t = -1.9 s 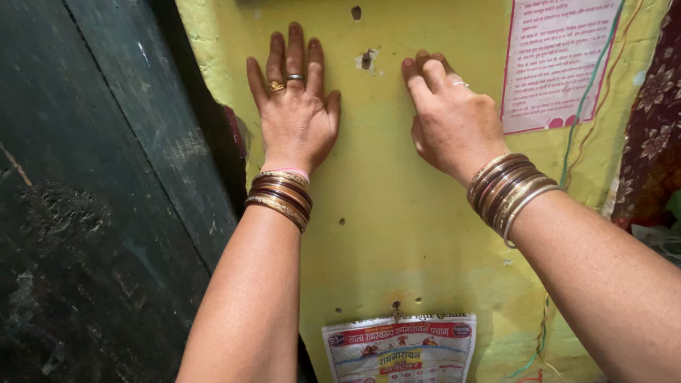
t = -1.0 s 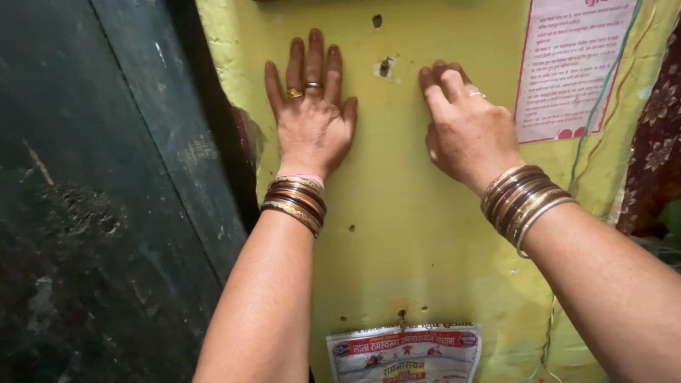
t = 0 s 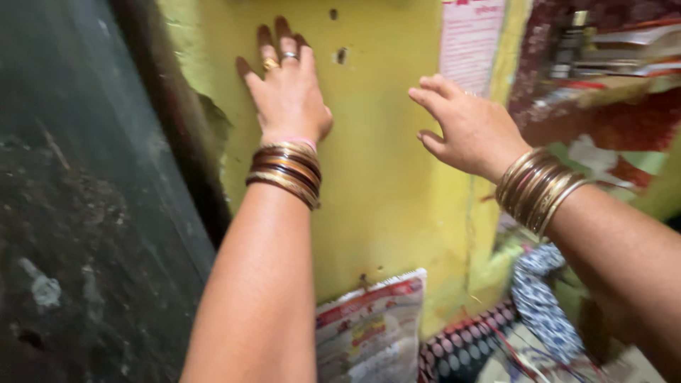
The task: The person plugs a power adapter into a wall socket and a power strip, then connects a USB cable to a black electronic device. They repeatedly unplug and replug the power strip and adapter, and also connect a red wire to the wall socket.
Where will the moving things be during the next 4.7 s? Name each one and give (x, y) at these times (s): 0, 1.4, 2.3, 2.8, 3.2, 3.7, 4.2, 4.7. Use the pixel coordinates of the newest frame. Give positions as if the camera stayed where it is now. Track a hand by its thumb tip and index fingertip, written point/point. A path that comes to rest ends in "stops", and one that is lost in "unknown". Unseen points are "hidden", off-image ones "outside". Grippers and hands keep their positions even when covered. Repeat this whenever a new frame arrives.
left hand: (309, 101)/(296, 35) outside outside outside outside outside outside outside
right hand: (422, 136)/(415, 91) outside outside outside outside outside outside outside

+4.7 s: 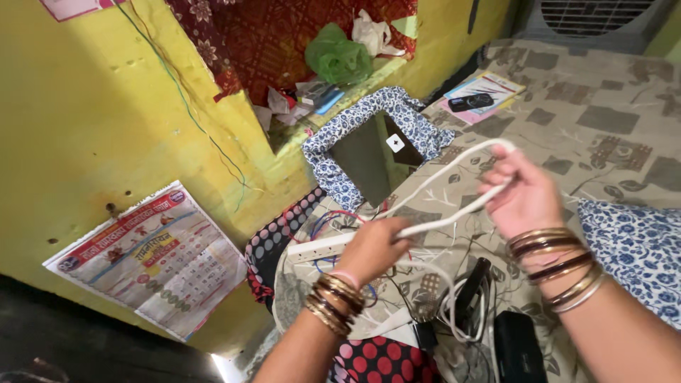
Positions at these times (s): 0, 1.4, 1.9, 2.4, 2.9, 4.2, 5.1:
thick white power cord: (473, 191) (465, 193) (537, 173) (511, 179) (493, 167) (564, 220) (511, 267)
black power adapter: (425, 335) (425, 335) (425, 335) (425, 335) (425, 335) (425, 335) (432, 301)
thin black charging cable: hidden hidden hidden hidden hidden (491, 224) (467, 187)
white power strip: (319, 249) (319, 249) (335, 237) (334, 239) (336, 228) stops
thin red wire: (335, 216) (360, 217) (361, 205) (376, 213) (356, 196) stops
left hand: (406, 242)/(412, 230) (385, 241)/(386, 244) (346, 199)/(350, 203) (369, 219)/(372, 218) (402, 225)/(401, 217) (471, 247)/(474, 238) (466, 121)/(483, 132)
right hand: (516, 150)/(500, 153) (469, 181)/(456, 193) (576, 141)/(546, 152) (539, 146)/(511, 160) (513, 128)/(485, 153) (552, 192)/(541, 189) (480, 263)/(462, 270)

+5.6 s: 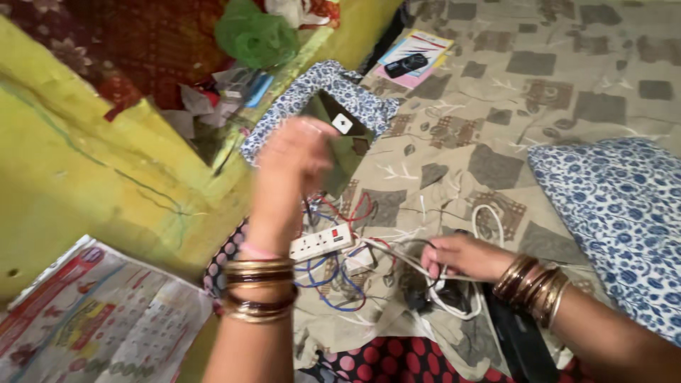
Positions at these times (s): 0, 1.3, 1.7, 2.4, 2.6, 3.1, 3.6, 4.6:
black power adapter: (420, 298) (388, 224) (346, 200) outside outside outside outside hidden
thin black charging cable: (325, 202) (339, 119) (353, 148) outside outside hidden hidden hidden
left hand: (312, 135)/(325, 140) (275, 91)/(285, 108) (322, 163)/(316, 151) outside outside unknown
right hand: (429, 254)/(426, 268) (367, 205)/(369, 199) (348, 173)/(349, 172) outside unknown

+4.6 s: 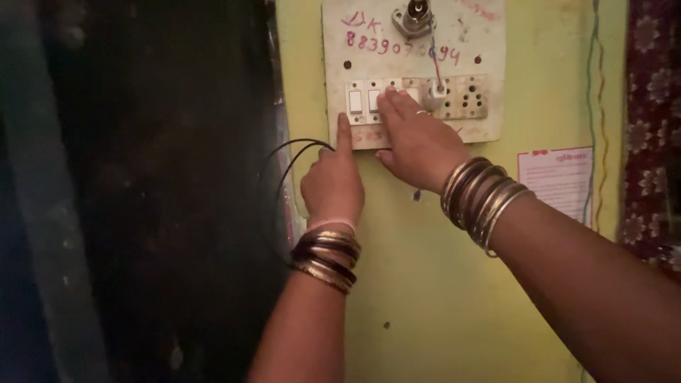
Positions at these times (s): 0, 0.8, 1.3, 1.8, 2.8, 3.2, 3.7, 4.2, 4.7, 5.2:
black power adapter: hidden hidden hidden hidden hidden hidden (406, 163) (523, 129) (497, 84) (481, 98)
thin black charging cable: (285, 165) (291, 152) (279, 167) (280, 166) (273, 173) (281, 159) (329, 171) (426, 188) (444, 162) (441, 166)
left hand: (347, 169)/(341, 114) (329, 157)/(341, 114) (332, 163)/(341, 115) (334, 167)/(342, 115) (339, 170)/(341, 112) (356, 159)/(343, 88) (391, 109)/(361, 76) (419, 119)/(426, 106) (379, 145)/(383, 126) (380, 140)/(387, 124)
right hand: (384, 154)/(387, 95) (391, 175)/(388, 109) (381, 164)/(387, 101) (381, 160)/(388, 98) (386, 163)/(390, 104) (391, 162)/(397, 103) (405, 149)/(395, 155) (515, 141)/(525, 99) (495, 97)/(515, 55) (487, 109)/(490, 85)

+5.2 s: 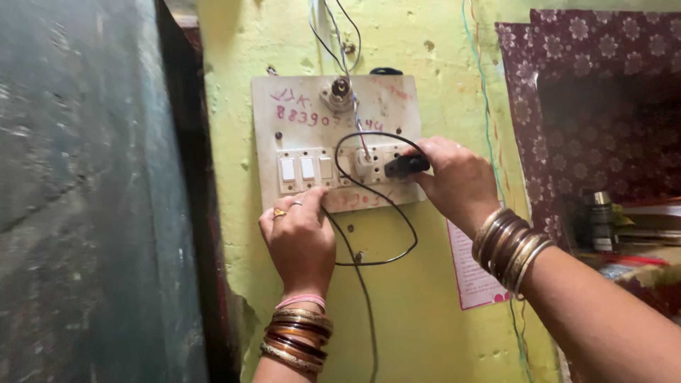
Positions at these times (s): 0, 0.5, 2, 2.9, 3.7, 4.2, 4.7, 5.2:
thin black charging cable: (378, 229) (393, 223) (383, 289) outside outside outside outside hidden
left hand: (317, 206)/(322, 191) (326, 198)/(330, 189) (356, 241)/(364, 234) outside outside unknown
right hand: (413, 174)/(412, 153) (414, 172)/(412, 156) (424, 188)/(431, 176) outside outside unknown

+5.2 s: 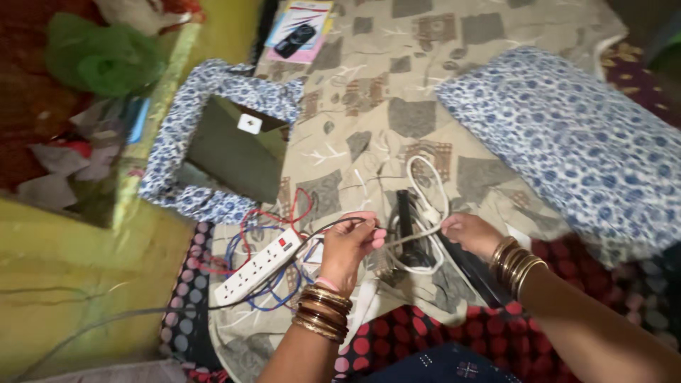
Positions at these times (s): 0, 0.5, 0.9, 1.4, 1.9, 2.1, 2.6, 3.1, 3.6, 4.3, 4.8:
thin black charging cable: (298, 247) (251, 269) (249, 257) (304, 252) (302, 250) (290, 250) (230, 232) (64, 226) outside outside outside
black rectangular speaker: (473, 271) (473, 271) (474, 266) (475, 262) (473, 261) (457, 251) (341, 204) (9, 297) outside hidden hidden
left hand: (370, 220)/(374, 216) (316, 234)/(316, 230) (329, 238)/(328, 238) (365, 230)/(364, 234) (378, 224)/(378, 228) (372, 220)/(373, 221) (315, 182)/(309, 177) (82, 193)/(61, 154) outside outside outside
right hand: (448, 232)/(444, 230) (349, 234)/(342, 234) (370, 220)/(370, 226) (456, 244)/(468, 224) (459, 258)/(475, 223) (454, 229)/(454, 226) (351, 171)/(338, 143) (169, 181)/(164, 125) outside (7, 121)/(6, 131) outside

